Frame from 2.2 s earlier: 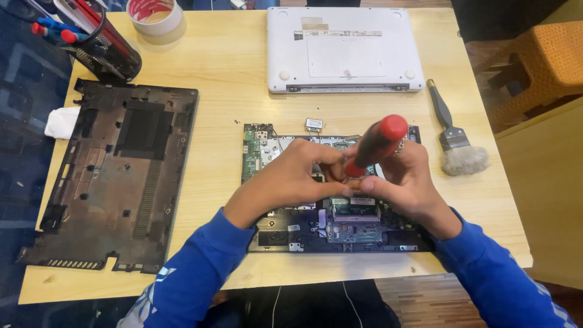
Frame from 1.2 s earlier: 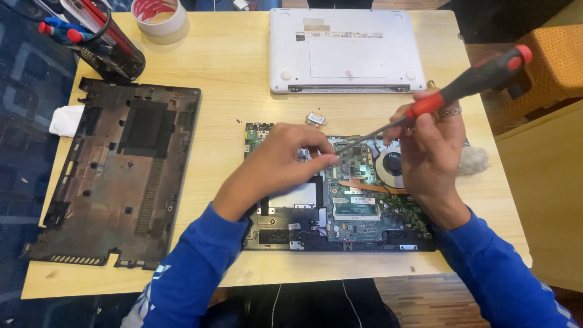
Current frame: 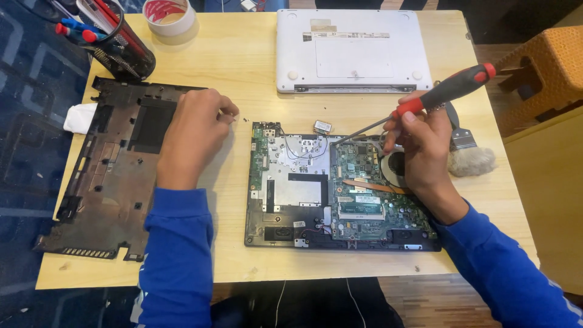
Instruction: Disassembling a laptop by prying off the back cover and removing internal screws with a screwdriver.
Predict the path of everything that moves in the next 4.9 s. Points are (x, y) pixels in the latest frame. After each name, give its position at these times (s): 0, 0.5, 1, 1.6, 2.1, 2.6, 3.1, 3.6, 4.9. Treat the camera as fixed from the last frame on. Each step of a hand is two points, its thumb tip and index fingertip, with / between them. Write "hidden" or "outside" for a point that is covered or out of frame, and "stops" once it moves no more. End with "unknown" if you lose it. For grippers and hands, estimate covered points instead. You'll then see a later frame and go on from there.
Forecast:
left hand: (225, 117)/(236, 114) (228, 120)/(237, 120) (231, 118)/(237, 125) (229, 124)/(229, 127) (228, 118)/(234, 116) (229, 115)/(239, 114) (232, 111)/(242, 111) (229, 109)/(233, 104) (228, 112)/(237, 103)

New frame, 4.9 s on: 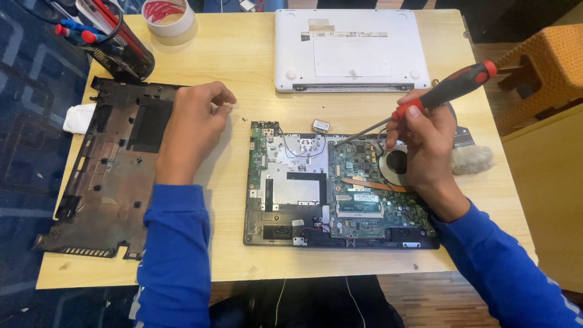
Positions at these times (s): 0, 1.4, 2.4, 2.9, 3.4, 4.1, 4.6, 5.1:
red and black screwdriver: (410, 108) (410, 109) (402, 134) (402, 135) (396, 136) (396, 135) (400, 145) (387, 163)
black laptop with exposed motherboard: (340, 186) (340, 186) (340, 186) (339, 181) (339, 173) stops
left hand: (226, 112)/(235, 103) (235, 115)/(238, 115) (336, 154)/(340, 134) (322, 141)/(335, 130) (327, 138)/(335, 121) (326, 213)/(319, 207) (340, 199)/(329, 199) (351, 177)/(348, 176)
right hand: (412, 109)/(399, 102) (415, 106)/(402, 102) (405, 125)/(393, 123) (404, 126)/(393, 122) (396, 128)/(388, 125) (384, 134)/(381, 128) (397, 144)/(386, 139) (379, 168)/(371, 160)

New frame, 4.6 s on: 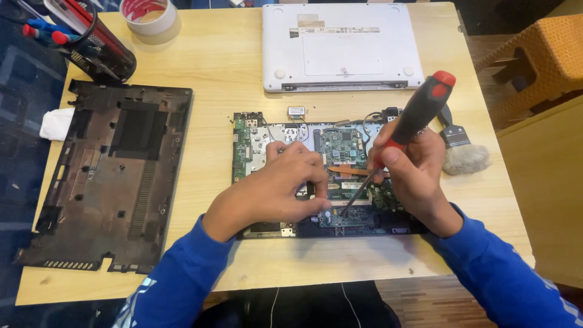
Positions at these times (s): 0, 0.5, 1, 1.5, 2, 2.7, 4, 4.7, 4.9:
red and black screwdriver: (390, 150) (377, 170) (376, 176) (374, 176) (377, 182) (380, 228) (376, 228) (380, 221) (383, 224)
left hand: (329, 207)/(318, 207) (340, 184)/(338, 182) (321, 156)/(316, 153) (359, 213)/(361, 208) (364, 218)/(363, 211) (360, 249)/(370, 243) (364, 252)/(361, 245) (368, 256)/(372, 240) (362, 246)/(369, 240)
right hand: (386, 150)/(375, 143) (368, 176)/(360, 166) (369, 182)/(359, 170) (373, 178)/(362, 168) (371, 188)/(363, 175) (361, 235)/(364, 217) (384, 241)/(361, 216) (379, 234)/(369, 206) (396, 233)/(364, 207)

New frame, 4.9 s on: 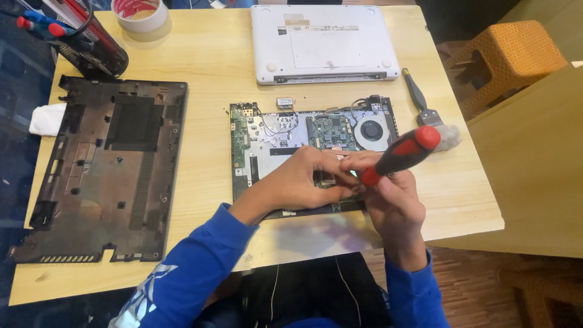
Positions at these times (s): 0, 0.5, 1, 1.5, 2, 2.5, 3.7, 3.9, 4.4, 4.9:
red and black screwdriver: (372, 176) (372, 176) (368, 177) (374, 171) (425, 148) (436, 146) (402, 147) (401, 148) (410, 153) (454, 174)
left hand: (355, 198)/(361, 191) (356, 198)/(362, 191) (358, 203)/(363, 184) (351, 201)/(353, 186) (348, 198)/(348, 187) (341, 179)/(342, 185) (204, 103)/(206, 114) (209, 107)/(211, 115) stops
right hand: (383, 181)/(354, 164) (379, 187)/(359, 159) (374, 185)/(358, 162) (372, 185)/(359, 159) (423, 159)/(413, 134) (438, 154)/(423, 140) (395, 150)/(391, 142) (395, 152)/(391, 143) (406, 158)/(398, 145) (447, 174)/(445, 162)

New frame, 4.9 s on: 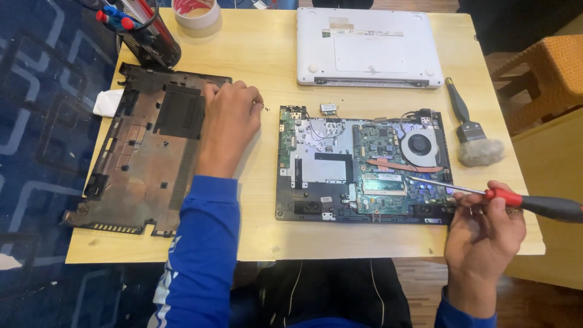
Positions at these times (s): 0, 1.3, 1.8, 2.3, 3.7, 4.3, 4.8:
red and black screwdriver: (504, 197) (495, 197) (496, 197) (500, 189) (462, 185) (454, 193) (452, 188)
left hand: (259, 104)/(258, 110) (257, 106)/(259, 111) (260, 104)/(263, 106) (406, 189)/(416, 181) (415, 209)/(427, 206) (420, 216)/(418, 206) (409, 214)/(414, 210)
right hand: (496, 196)/(494, 183) (487, 196)/(487, 185) (487, 197)/(486, 185) (486, 194)/(482, 177) (455, 172)/(482, 149) (441, 203)/(451, 179) (449, 190)/(460, 157)

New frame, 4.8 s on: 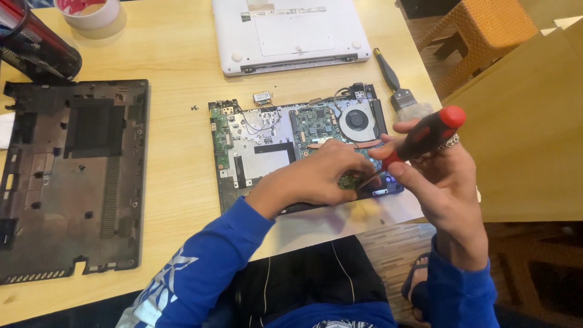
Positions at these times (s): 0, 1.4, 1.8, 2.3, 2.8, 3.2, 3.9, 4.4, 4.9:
red and black screwdriver: (394, 161) (403, 158) (406, 156) (445, 144) (440, 149) stops
left hand: (361, 194)/(365, 189) (377, 189)/(386, 176) (374, 189)/(376, 181) (352, 176)/(359, 174) (361, 190)/(357, 185) (260, 79)/(256, 79) (191, 99)/(191, 95) (190, 96)/(189, 88) (181, 98)/(193, 94)
right hand: (391, 164)/(396, 129) (392, 168)/(401, 129) (395, 159)/(383, 148) (452, 138)/(442, 128) (450, 140)/(436, 133) (451, 139)/(439, 135) (445, 140)/(436, 137) stops

